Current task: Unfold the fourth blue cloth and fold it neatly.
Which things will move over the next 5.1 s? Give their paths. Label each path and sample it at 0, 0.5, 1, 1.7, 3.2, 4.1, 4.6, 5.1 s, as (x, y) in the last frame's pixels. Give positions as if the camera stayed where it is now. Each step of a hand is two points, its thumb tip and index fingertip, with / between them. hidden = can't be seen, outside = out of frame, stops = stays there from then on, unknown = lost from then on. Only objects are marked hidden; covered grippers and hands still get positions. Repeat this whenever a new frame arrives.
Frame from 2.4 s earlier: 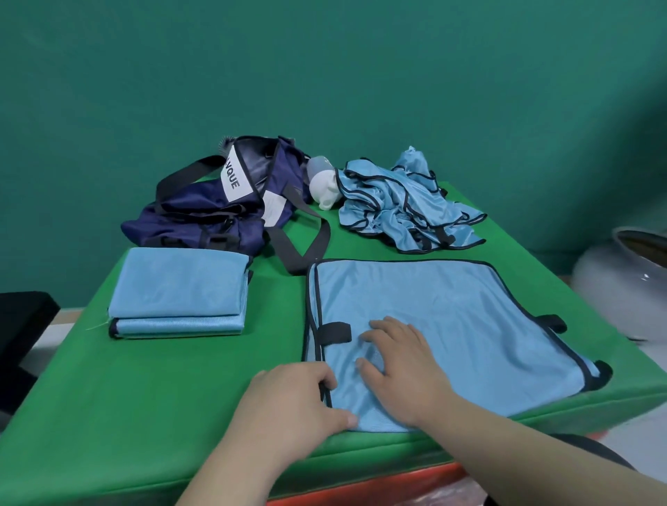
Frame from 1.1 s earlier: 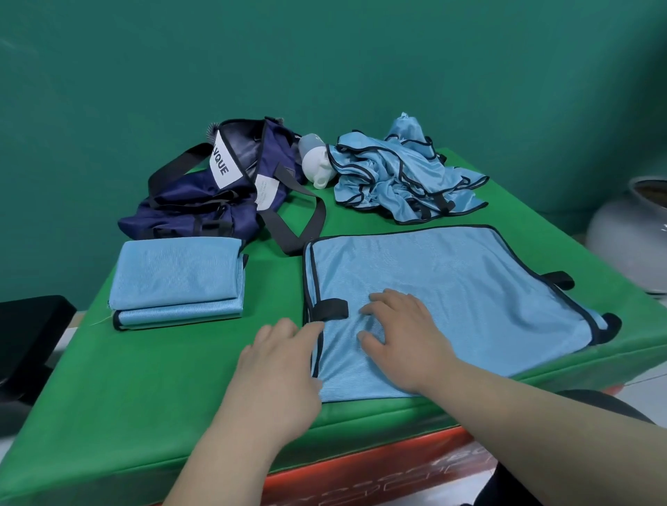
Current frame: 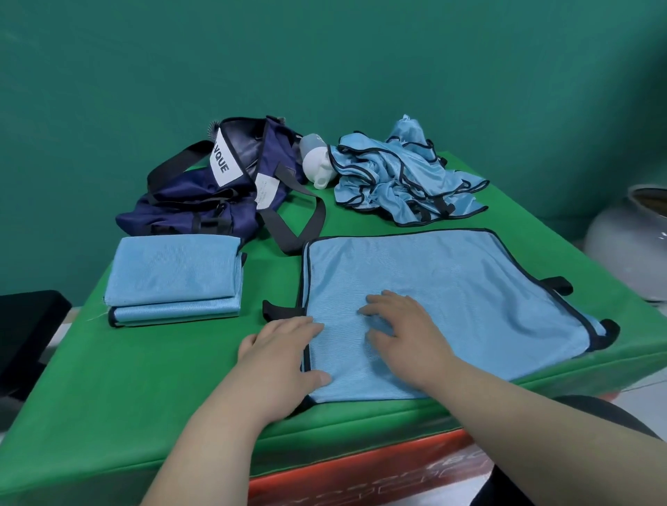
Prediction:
light blue bib with black trim: (438, 309) (428, 308) (421, 309) (424, 313) (410, 315) (419, 314) (431, 309) (441, 315)
left hand: (332, 365)/(323, 309) (382, 377)/(391, 350) (545, 346)/(523, 318) (550, 344)/(515, 313) (546, 345)/(517, 317) (548, 342)/(546, 334) (372, 468)/(366, 403) (302, 433)/(323, 420)
right hand: (371, 330)/(358, 310) (500, 325)/(485, 305) (574, 340)/(583, 326) (634, 336)/(587, 332) (599, 345)/(579, 332) (596, 340)/(585, 331) (602, 357)/(586, 347) (616, 351)/(613, 351)

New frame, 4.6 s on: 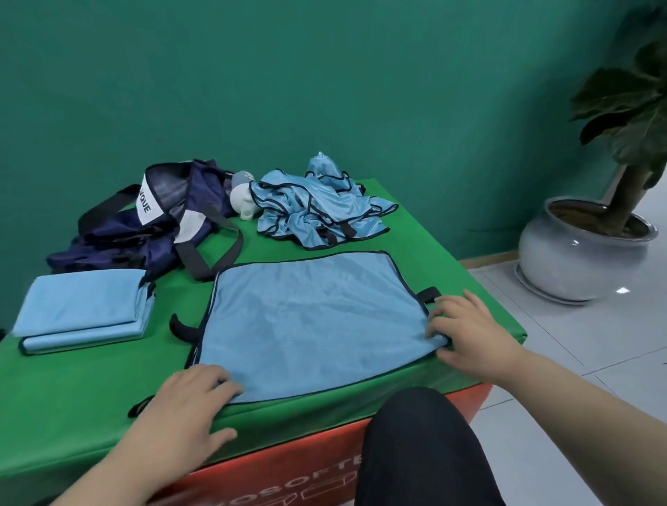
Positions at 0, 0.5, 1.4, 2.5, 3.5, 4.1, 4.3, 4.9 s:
light blue bib with black trim: (311, 321) (308, 326) (306, 346) (300, 320) (293, 319) (272, 322) (265, 323) (272, 324)
left hand: (233, 458)/(237, 405) (180, 435)/(193, 421) (154, 388)/(161, 389) (242, 337)/(247, 311) (214, 350)/(221, 316) (183, 359)/(202, 328) (182, 364)/(186, 355) (193, 380)/(179, 378)
right hand: (443, 351)/(431, 344) (446, 345)/(440, 345) (470, 339)/(467, 335) (355, 311)/(365, 285) (276, 337)/(277, 315) (205, 382)/(194, 362) (202, 377)/(186, 362) (211, 373)/(209, 371)

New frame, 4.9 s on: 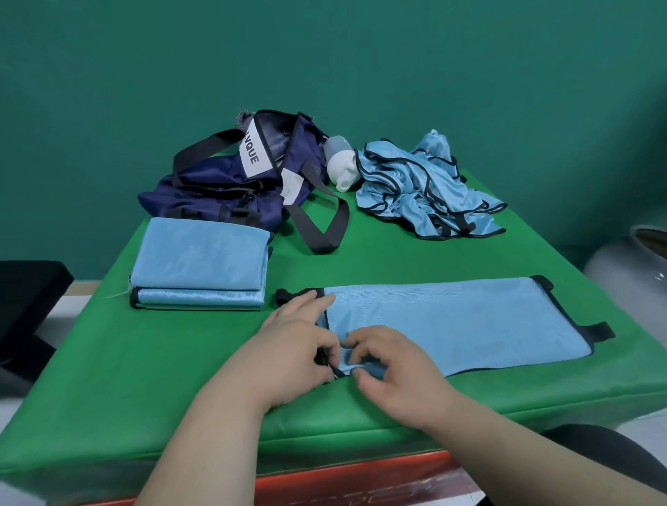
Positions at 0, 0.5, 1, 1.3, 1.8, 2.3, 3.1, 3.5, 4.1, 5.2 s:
light blue bib with black trim: (446, 328) (451, 326) (452, 326) (450, 325) (449, 323) (431, 329) (457, 343) (470, 349) (627, 343) (439, 306)
left hand: (339, 375)/(333, 372) (307, 344)/(324, 357) (352, 356)/(355, 341) (339, 349)/(346, 340) (313, 343)/(341, 296) (354, 362)/(360, 287) (390, 316)/(387, 279) (422, 318)/(406, 287) (511, 272)/(493, 228) (389, 204)/(385, 195)
right hand: (357, 370)/(352, 367) (353, 362)/(352, 354) (362, 351)/(356, 351) (358, 354)/(356, 353) (339, 330)/(341, 321) (413, 314)/(415, 309) (486, 293)/(503, 275) (497, 297)/(515, 282) (664, 243)/outside (471, 200)/(486, 189)

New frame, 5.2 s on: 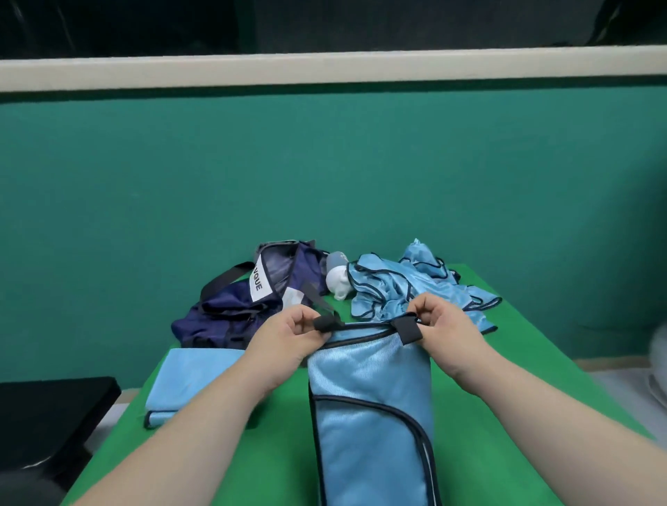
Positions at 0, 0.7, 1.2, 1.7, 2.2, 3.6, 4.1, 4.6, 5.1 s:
light blue bib with black trim: (371, 428) (384, 408) (382, 409) (382, 411) (383, 410) (389, 432) (396, 456) (400, 467) (392, 465)
left hand: (329, 337)/(324, 331) (349, 344)/(345, 339) (343, 334)/(341, 339) (346, 329)/(337, 341) (350, 343)/(351, 340) (348, 340)/(348, 328) (382, 467)/(377, 476) outside outside
right hand: (395, 328)/(404, 320) (407, 338)/(411, 328) (404, 349)/(405, 347) (405, 342)/(407, 333) (405, 344)/(402, 339) (410, 345)/(420, 324) (427, 421)/(428, 403) outside/(444, 483) outside

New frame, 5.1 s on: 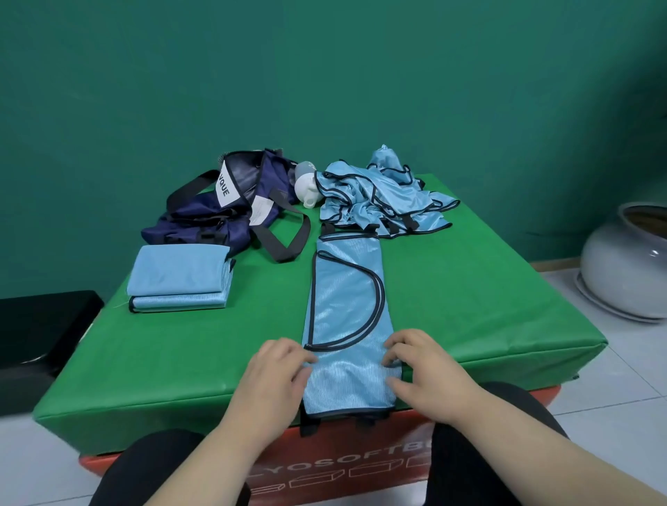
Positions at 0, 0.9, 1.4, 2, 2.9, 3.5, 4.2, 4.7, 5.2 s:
light blue bib with black trim: (349, 318) (346, 316) (344, 311) (358, 325) (357, 331) (355, 303) stops
left hand: (308, 366)/(317, 358) (324, 384)/(320, 373) (311, 353)/(306, 363) (331, 395)/(337, 361) (326, 361)/(330, 340) (321, 253)/(322, 259) (343, 290)/(337, 260) (341, 295)/(331, 255) (338, 273)/(327, 244)
right hand: (388, 380)/(384, 368) (397, 413)/(377, 373) (381, 383)/(373, 360) (407, 382)/(406, 365) (413, 352)/(415, 339) (372, 257)/(371, 250) (351, 283)/(352, 255) (349, 283)/(354, 254) (355, 275)/(357, 251)

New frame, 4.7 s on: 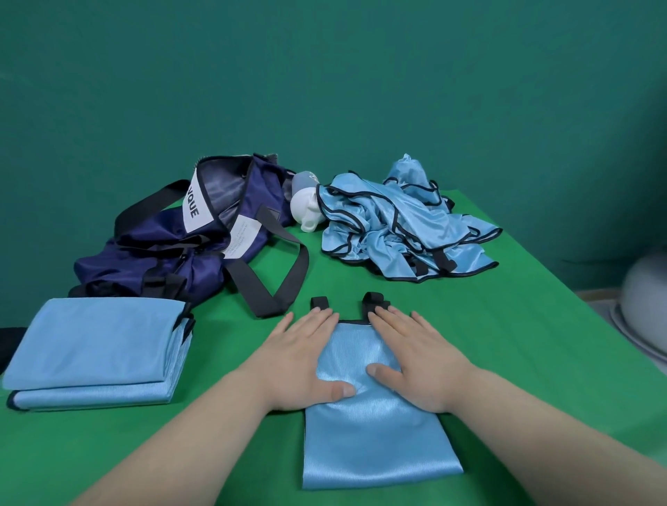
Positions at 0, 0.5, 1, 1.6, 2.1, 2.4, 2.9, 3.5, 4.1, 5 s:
light blue bib with black trim: (372, 402) (372, 402) (372, 402) (372, 402) (372, 402) (372, 402) (368, 401) (365, 395) (365, 424) (356, 397)
left hand: (353, 390)/(337, 310) (350, 358)/(332, 299) (366, 430)/(345, 340) (357, 467)/(342, 343) (351, 475)/(334, 357) outside/(351, 454) outside/(344, 448) (341, 471)/(338, 440) (330, 461)/(326, 428) (307, 363)/(307, 351)
right hand: (365, 365)/(370, 309) (374, 350)/(374, 307) (369, 398)/(367, 336) (362, 416)/(361, 338) (384, 423)/(376, 351) (406, 504)/(397, 443) (407, 468)/(403, 462) (417, 451)/(417, 439) (418, 425)/(425, 423) (387, 357)/(388, 352)

